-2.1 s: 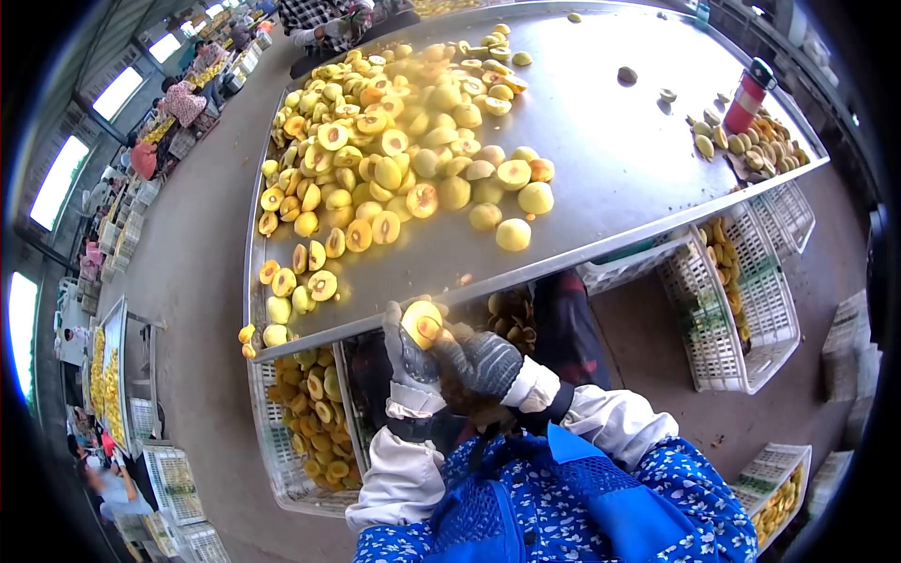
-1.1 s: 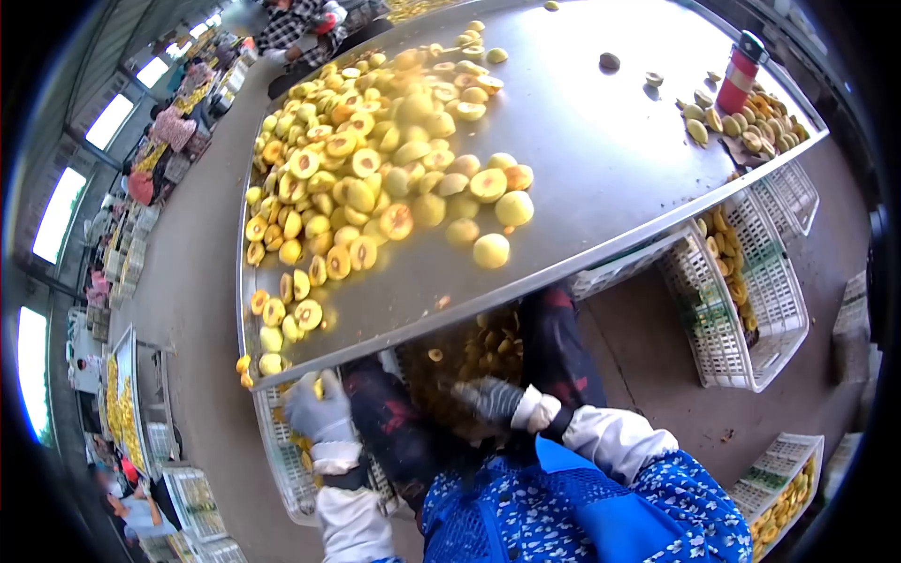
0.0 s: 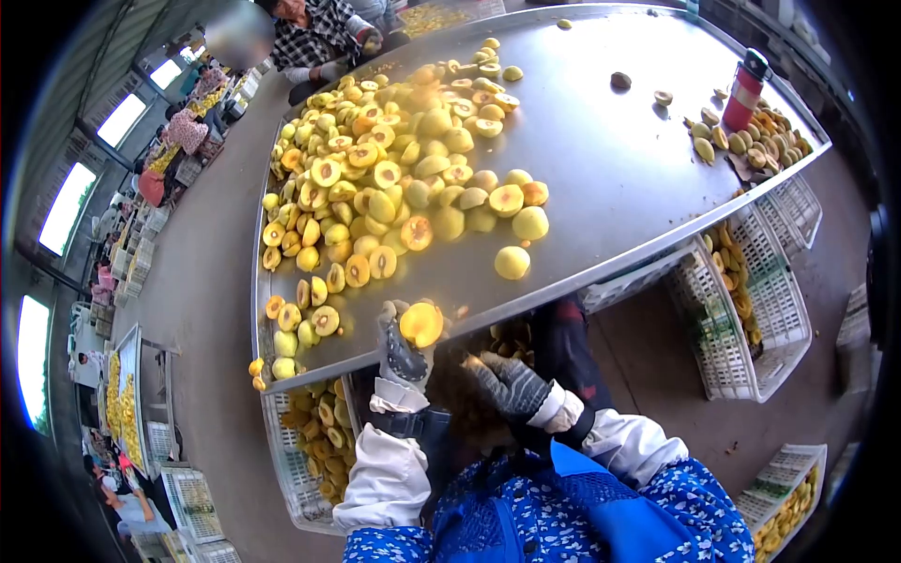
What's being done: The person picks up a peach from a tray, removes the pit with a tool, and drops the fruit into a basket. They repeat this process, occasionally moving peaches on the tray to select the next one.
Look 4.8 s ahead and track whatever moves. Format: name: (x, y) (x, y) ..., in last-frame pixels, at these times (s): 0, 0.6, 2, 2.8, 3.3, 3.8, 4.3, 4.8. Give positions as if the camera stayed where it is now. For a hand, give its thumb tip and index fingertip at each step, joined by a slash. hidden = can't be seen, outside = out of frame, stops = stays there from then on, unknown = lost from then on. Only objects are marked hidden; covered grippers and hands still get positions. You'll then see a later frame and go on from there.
pitting tool: (469, 360) (500, 351) (457, 371) hidden hidden hidden hidden (462, 386)
yellow peach half: (512, 262) (512, 262) (443, 361) (468, 377) (468, 374) (324, 408) hidden hidden
yellow peach half: (529, 224) (529, 224) (529, 224) (529, 224) (529, 224) (529, 224) (545, 227) (399, 299)
left hand: (385, 305)/(408, 306) (319, 414)/(306, 406) (412, 349)/(438, 345) (445, 342)/(478, 364) (454, 354)/(472, 363) (331, 395)/(324, 396) (551, 235)/(544, 210) (371, 278)/(404, 284)
right hand: (478, 376)/(465, 367) (508, 364)/(498, 366) (467, 391)/(463, 376) (482, 391)/(472, 409) (480, 386)/(494, 417) (472, 391)/(468, 425) (486, 414)/(472, 388) (469, 389)/(463, 393)

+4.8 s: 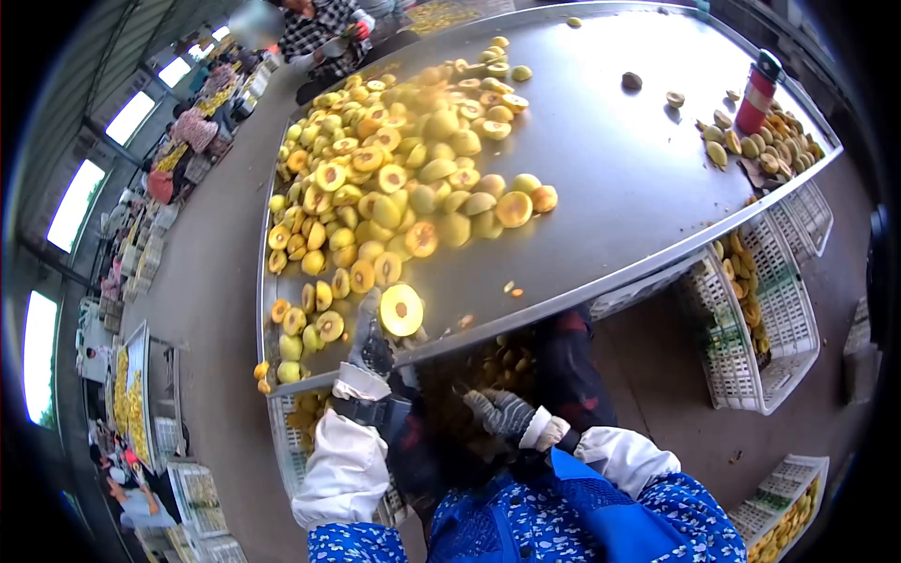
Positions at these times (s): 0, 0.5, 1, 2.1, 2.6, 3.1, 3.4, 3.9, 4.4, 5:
pitting tool: (465, 396) (429, 392) (443, 403) (458, 416) (467, 417) (467, 415) (469, 415) (470, 419) (462, 405) (460, 403)
yellow peach half: (401, 310) (416, 381) (430, 391) (439, 406) (454, 410) (452, 410) (454, 409) (456, 414) (450, 403) (446, 398)
left hand: (373, 289)/(406, 295) (376, 368)/(409, 358) (401, 384)/(422, 373) (406, 390)/(442, 390) (422, 390)/(454, 392) (423, 392)/(452, 393) (428, 386)/(457, 395) (446, 393)/(462, 404) (418, 390)/(447, 385) (420, 387)/(443, 383)
right hand: (471, 399)/(466, 402) (439, 416)/(429, 392) (453, 437)/(440, 399) (465, 426)/(476, 419) (468, 422)/(481, 421) (461, 422)/(477, 425) (464, 420)/(476, 425) (470, 422)/(477, 429) (468, 436)/(458, 404) (457, 405)/(466, 414)

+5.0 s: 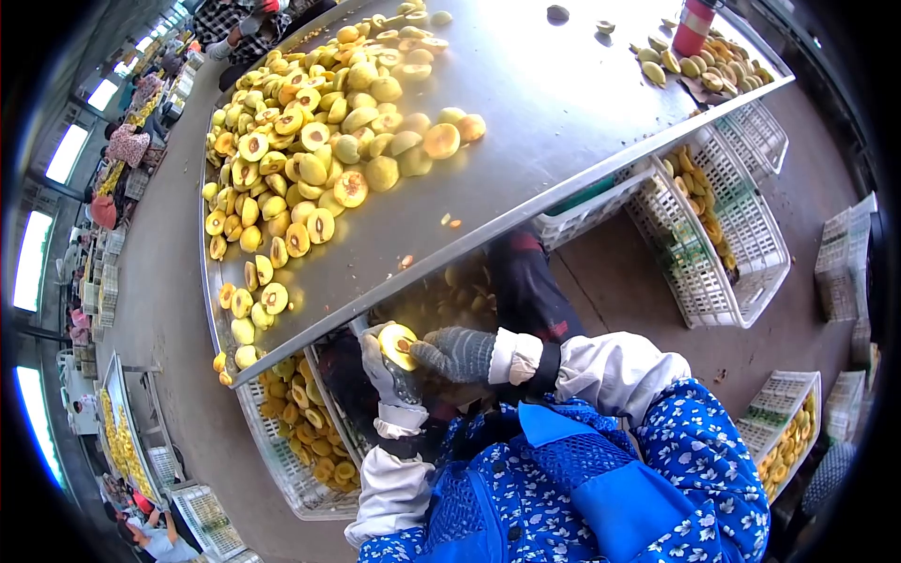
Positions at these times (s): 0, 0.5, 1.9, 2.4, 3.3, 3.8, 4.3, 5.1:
pitting tool: (412, 348) (426, 361) (433, 369) (432, 359) (435, 360) (436, 368) (435, 365) (438, 387)
yellow peach half: (398, 346) (411, 359) (415, 369) (415, 355) (423, 358) (430, 363) (424, 346) (429, 362)
left hand: (367, 338)/(391, 331) (394, 337)/(415, 341) (397, 337)/(423, 358) (385, 347)/(410, 338) (397, 346)/(420, 342) (413, 343)/(429, 346) (381, 330)/(417, 335) (394, 336)/(433, 349)
right hand: (408, 349)/(423, 360) (423, 365)/(432, 373) (439, 388)/(451, 366) (433, 369)/(447, 361) (436, 375)/(442, 365) (438, 365)/(457, 395) (442, 350)/(451, 392) (437, 380)/(453, 415)

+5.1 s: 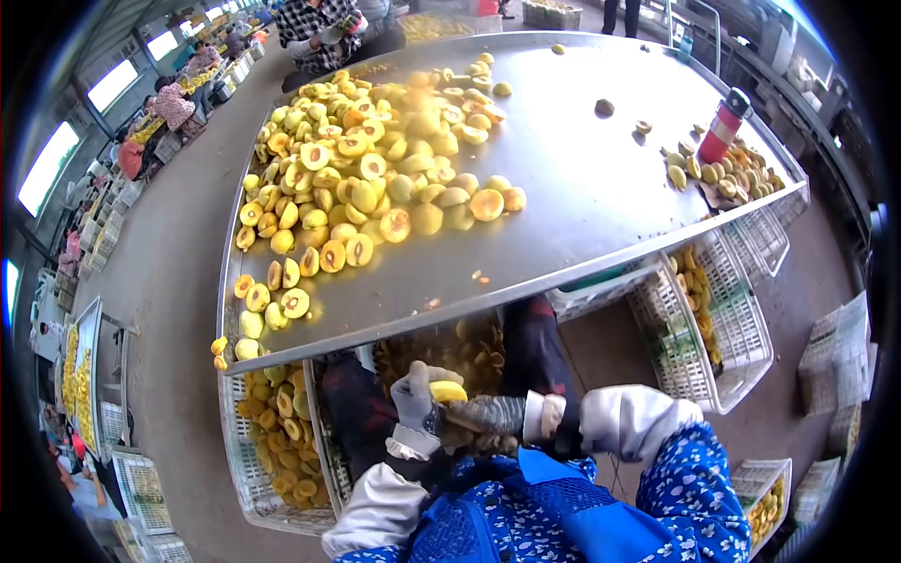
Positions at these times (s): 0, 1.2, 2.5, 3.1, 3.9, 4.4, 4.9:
pitting tool: (453, 414) hidden (417, 350) (424, 353) (431, 365) (428, 355) (424, 342)
red-centered peach half: (394, 224) (407, 232) (402, 339) (410, 340) (351, 368) hidden hidden
yellow peach half: (359, 249) (359, 249) (359, 249) (359, 249) (359, 249) (344, 243) (366, 307)
left hand: (422, 362)/(451, 382) (409, 237)/(402, 220) (367, 324)/(401, 319) (378, 330)/(406, 324) (330, 350)/(341, 349) (380, 254)/(369, 232) (332, 293)/(371, 287)
right hand: (454, 407)/(460, 442) (440, 372)/(433, 357) (418, 367)/(418, 344) (425, 366)/(422, 355) (434, 373)/(436, 395) (447, 398)/(439, 389) (422, 351)/(424, 349)

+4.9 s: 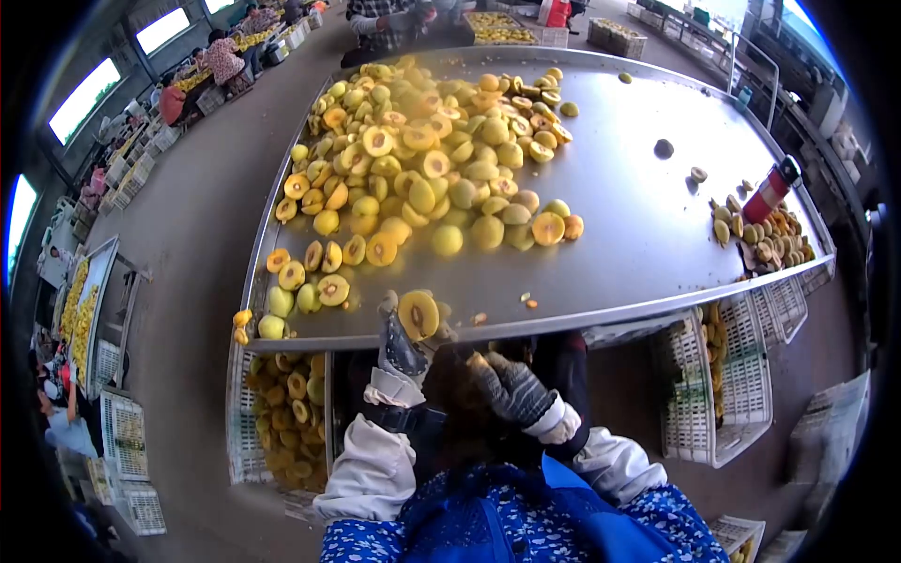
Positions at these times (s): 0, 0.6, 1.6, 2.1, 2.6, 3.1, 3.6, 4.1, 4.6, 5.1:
pitting tool: (476, 362) (453, 378) (465, 399) (471, 411) (473, 434) (469, 411) (465, 390) (461, 369) (456, 374) (461, 386)
yellow peach half: (418, 314) (439, 366) (455, 375) (474, 386) (467, 401) hidden hidden hidden hidden hidden
orange-yellow peach half: (381, 249) (381, 249) (381, 249) (381, 249) (381, 249) (381, 249) (414, 260) (424, 334) (442, 360) (449, 371)
left hand: (386, 295)/(428, 295) (422, 356)/(434, 352) (431, 357)/(453, 365) (458, 357)/(477, 367) (441, 366)/(474, 387) (348, 293)/(328, 277) (424, 259)/(414, 240) (388, 325)/(424, 321) (411, 344)/(440, 340) (418, 363)/(444, 356)
right hand: (475, 372)/(474, 369) (453, 393)/(468, 388) (467, 407)/(457, 408) (482, 406)/(469, 426) (477, 417)/(473, 448) (470, 419)/(461, 400) (470, 422)/(457, 399) (465, 381)/(469, 376) (467, 393)/(460, 378) (468, 404)/(463, 391)

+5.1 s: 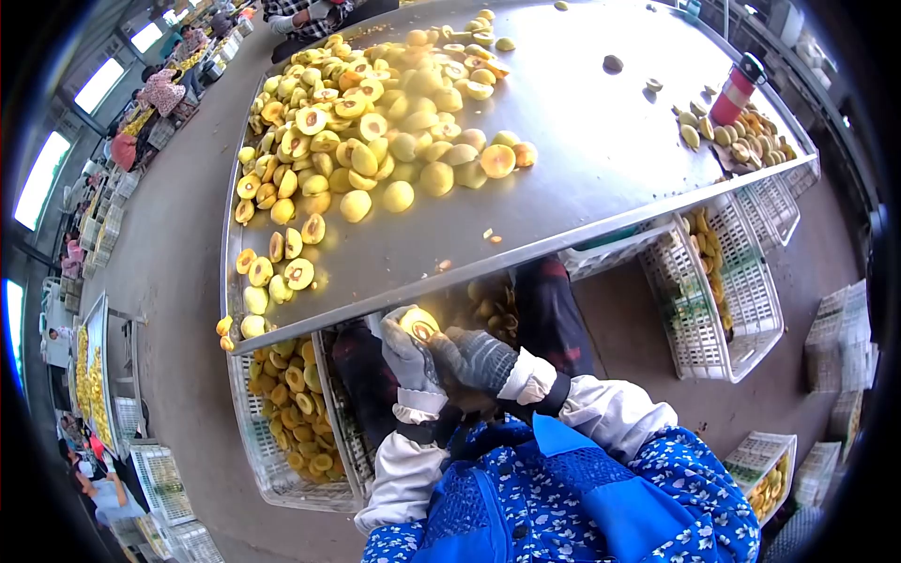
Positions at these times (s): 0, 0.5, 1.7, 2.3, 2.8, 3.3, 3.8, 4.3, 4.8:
pitting tool: (432, 338) (441, 343) (450, 352) (459, 360) (473, 387) (454, 382) (456, 388) (457, 358) hidden
orange-yellow peach half: (418, 325) (430, 332) (450, 340) (454, 349) (456, 362) (446, 364) (452, 365) (352, 366) hidden
left hand: (380, 323)/(410, 311) (387, 321)/(424, 315) (418, 302)/(450, 319) (437, 326)/(461, 335) (442, 343)/(466, 351) (417, 341)/(451, 347) (435, 349)/(459, 351) (346, 362)/(350, 357) (372, 204)/(345, 190)
right hand: (444, 355)/(436, 343) (454, 369)/(443, 354) (465, 359)/(453, 366) (468, 361)/(477, 391) (467, 368)/(477, 406) (462, 374)/(452, 397) (462, 385)/(480, 416) (456, 349)/(456, 381) (439, 358)/(434, 357)

